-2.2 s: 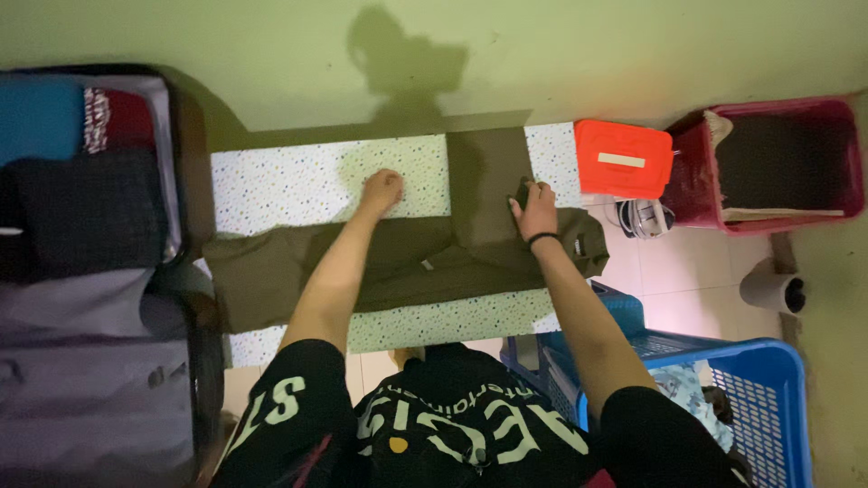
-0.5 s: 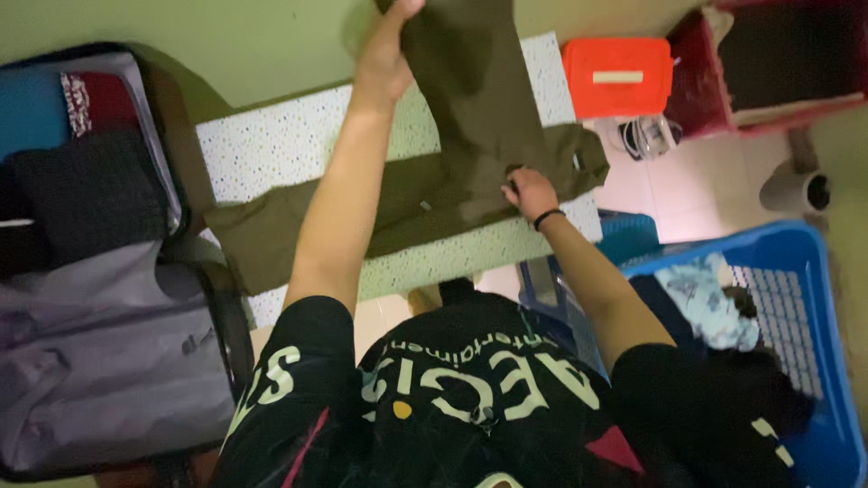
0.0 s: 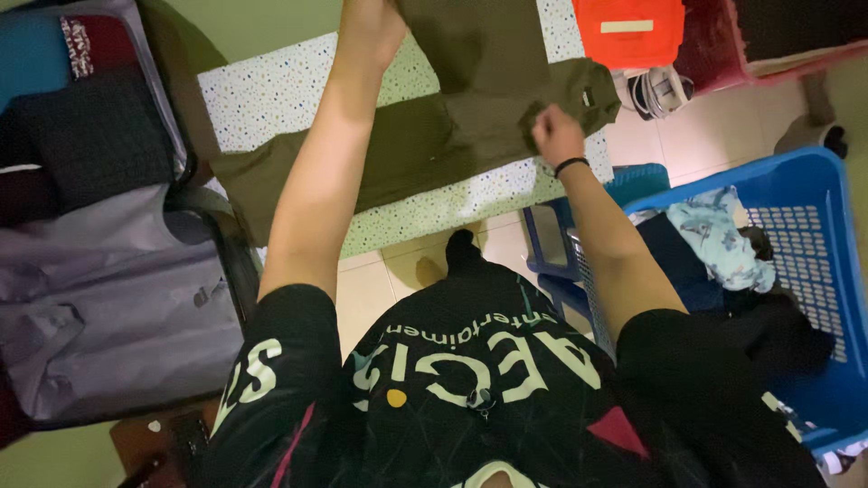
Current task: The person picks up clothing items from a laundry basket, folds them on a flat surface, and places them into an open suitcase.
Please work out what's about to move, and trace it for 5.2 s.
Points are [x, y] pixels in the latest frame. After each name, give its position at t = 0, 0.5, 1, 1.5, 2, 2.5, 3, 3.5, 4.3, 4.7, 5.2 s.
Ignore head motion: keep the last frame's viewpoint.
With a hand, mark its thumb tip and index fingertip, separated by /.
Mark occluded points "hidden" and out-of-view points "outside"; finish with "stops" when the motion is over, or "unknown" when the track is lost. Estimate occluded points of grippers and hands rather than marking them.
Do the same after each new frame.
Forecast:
olive green long-sleeved shirt: [423, 142] [418, 138] [415, 138] [413, 143] [409, 148] [406, 144] [408, 149] [411, 156] [412, 172] [417, 169] [415, 163]
right hand: [539, 124]/[541, 119] [503, 153]/[510, 121] [547, 134]/[551, 125] [553, 104]/[546, 125] [557, 95]/[533, 127] [550, 117]/[538, 117] [559, 120]/[557, 136] [549, 122]/[568, 114] [451, 126]/[455, 115] [453, 144]/[460, 133] [514, 143]/[527, 122]

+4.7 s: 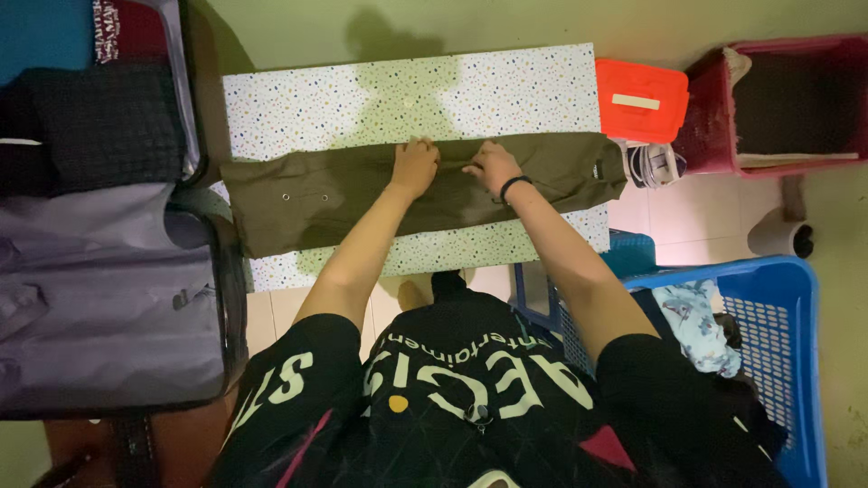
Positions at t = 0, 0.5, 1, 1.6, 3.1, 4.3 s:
olive green long-sleeved shirt: [429, 190] [427, 184] [427, 181] [427, 186] [436, 205] [406, 174]
left hand: [433, 163]/[434, 159] [421, 190]/[425, 160] [312, 181]/[273, 158] [284, 173]/[241, 159] [556, 196]/[560, 162] [484, 121]/[509, 133]
right hand: [466, 171]/[474, 162] [523, 179]/[538, 162] [544, 186]/[577, 157] [547, 189]/[578, 162] [588, 187]/[589, 182] [508, 181]/[514, 157]

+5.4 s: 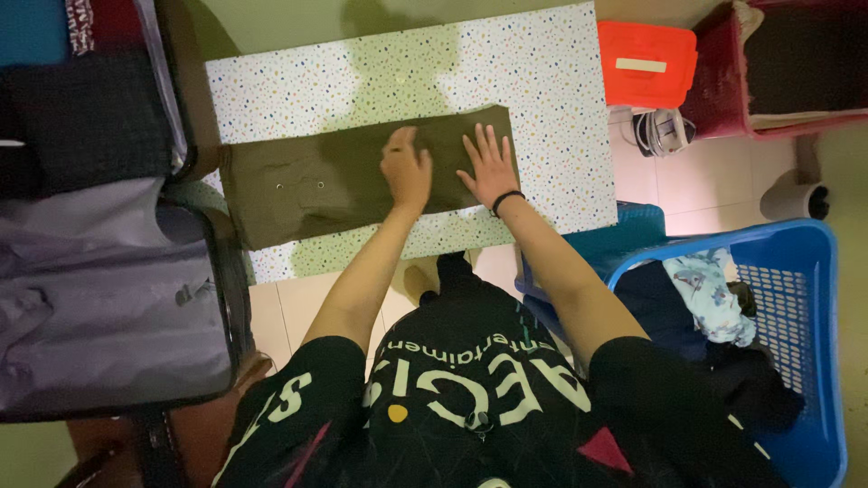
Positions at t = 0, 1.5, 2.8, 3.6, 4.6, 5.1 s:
olive green long-sleeved shirt: [369, 176] [369, 186] [412, 168] [401, 168] [403, 186] [409, 185]
left hand: [427, 155]/[413, 130] [466, 187]/[449, 147] [466, 119]/[498, 121] [424, 150]/[419, 149] [455, 183]/[445, 150] [452, 182]/[437, 149]
right hand: [461, 172]/[467, 136] [499, 169]/[517, 154] [501, 138]/[511, 131] [453, 174]/[464, 132] [452, 185]/[455, 145] [461, 180]/[482, 136]

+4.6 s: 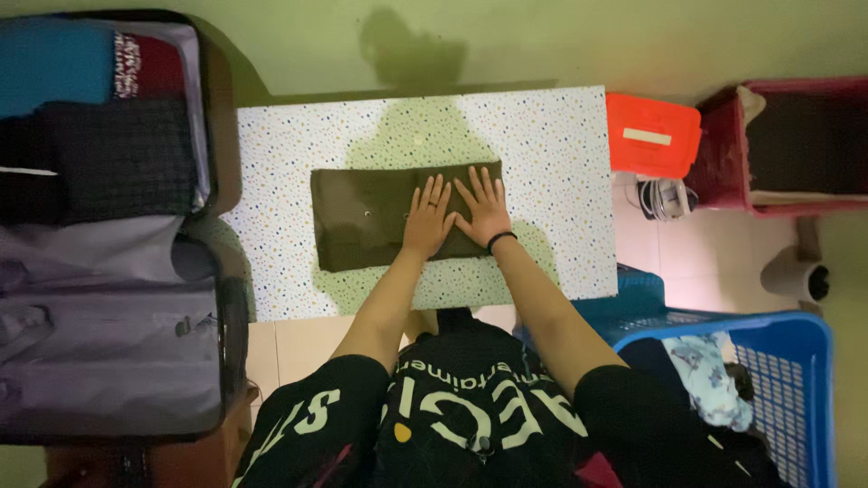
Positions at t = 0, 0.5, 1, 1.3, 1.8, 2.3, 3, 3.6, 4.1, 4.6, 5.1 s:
olive green long-sleeved shirt: [407, 214] [412, 213] [413, 209] [416, 199] [440, 190] [421, 198] [417, 214] [409, 221] [408, 222] [419, 231] [413, 231]
left hand: [457, 213]/[448, 183] [453, 213]/[441, 182] [443, 225]/[431, 193] [445, 215]/[438, 184] [488, 177]/[478, 147] [390, 193]/[381, 185] [423, 222]/[402, 191] [410, 235]/[395, 199] [398, 220]/[372, 187] [393, 212]/[364, 219] [374, 220]/[364, 223]
right hand: [454, 215]/[458, 178] [463, 211]/[484, 172] [482, 205]/[505, 178] [489, 195]/[499, 194] [499, 170]/[507, 169] [414, 220]/[413, 202] [413, 222]/[412, 178] [402, 208]/[406, 173] [419, 210]/[446, 190] [432, 240]/[448, 225] [432, 232]/[443, 201]

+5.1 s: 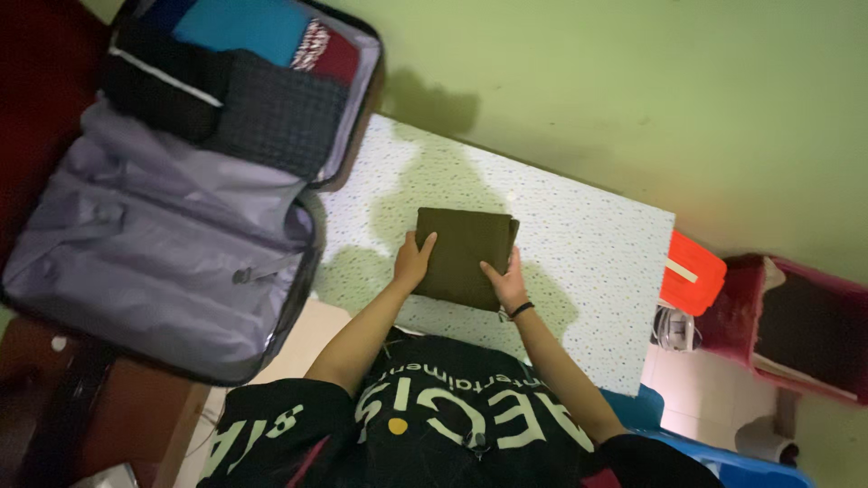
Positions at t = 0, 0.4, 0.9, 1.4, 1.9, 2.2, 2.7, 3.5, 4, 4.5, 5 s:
olive green long-sleeved shirt: [464, 258] [420, 239] [316, 230] [229, 253] [214, 239] [193, 235] [195, 235] [226, 186] [200, 194] [207, 198] [195, 203]
grey fabric suitcase divider flap: [197, 174] [197, 174] [197, 174] [197, 174] [197, 174] [216, 144] [148, 130] [98, 82] [157, 114] [161, 114] [138, 118]
left hand: [434, 236]/[419, 236] [386, 227]/[395, 230] [287, 247]/[304, 240] [201, 278]/[221, 267] [183, 257]/[203, 249] [163, 254]/[183, 245] [165, 253]/[183, 247] [195, 197]/[213, 198] [222, 177]/[195, 168] [232, 177]/[214, 169] [240, 192]/[218, 178]
right hand: [483, 264]/[500, 241] [453, 242]/[467, 206] [347, 217]/[343, 162] [253, 220]/[248, 196] [253, 196]/[247, 190] [272, 202]/[266, 189] [249, 169]/[253, 158] [247, 144]/[223, 96] [261, 182]/[235, 161] [257, 185]/[239, 162] [254, 192]/[231, 159]

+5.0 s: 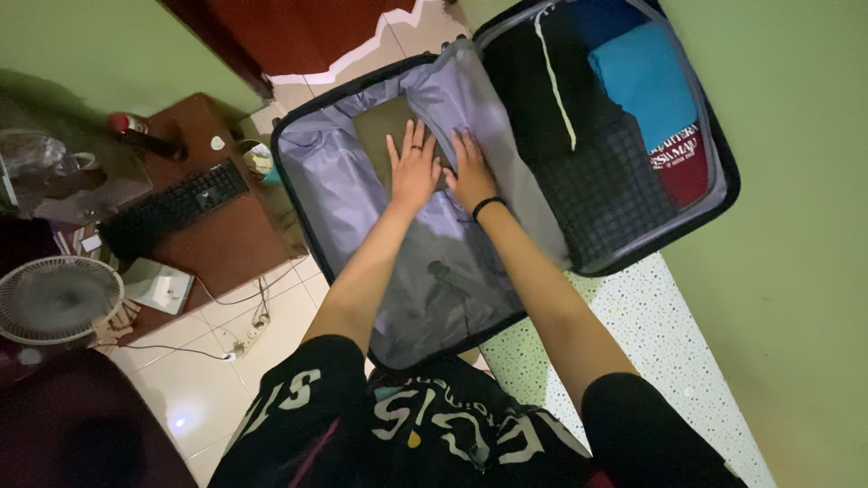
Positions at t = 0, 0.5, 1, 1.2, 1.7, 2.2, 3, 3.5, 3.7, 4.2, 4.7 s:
olive green long-sleeved shirt: [396, 142] [382, 153] [338, 139] [338, 139] [351, 148] [330, 205] [369, 171] [376, 167] [386, 180] stops
grey fabric suitcase divider flap: [481, 138] [460, 175] [419, 180] [410, 186] [431, 233] [419, 229] [458, 190] [449, 174] [450, 185] [496, 189] [553, 222]
left hand: [437, 162]/[431, 135] [424, 199]/[416, 169] [414, 181]/[402, 169] [401, 166]/[394, 157] [356, 141]/[350, 143] [327, 204]/[336, 195] [355, 185]/[365, 177] [373, 165]/[329, 135] [402, 153]/[405, 120] [445, 90]/[463, 54] [465, 129]/[489, 106]
right hand: [447, 171]/[456, 131] [439, 229]/[441, 194] [438, 270]/[443, 243] [442, 275]/[447, 249] [442, 280]/[443, 257] [422, 270]/[426, 236] [450, 204]/[458, 189] [430, 210]/[440, 188] [425, 218]/[435, 198] [547, 207]/[560, 195] [653, 216]/[666, 213]

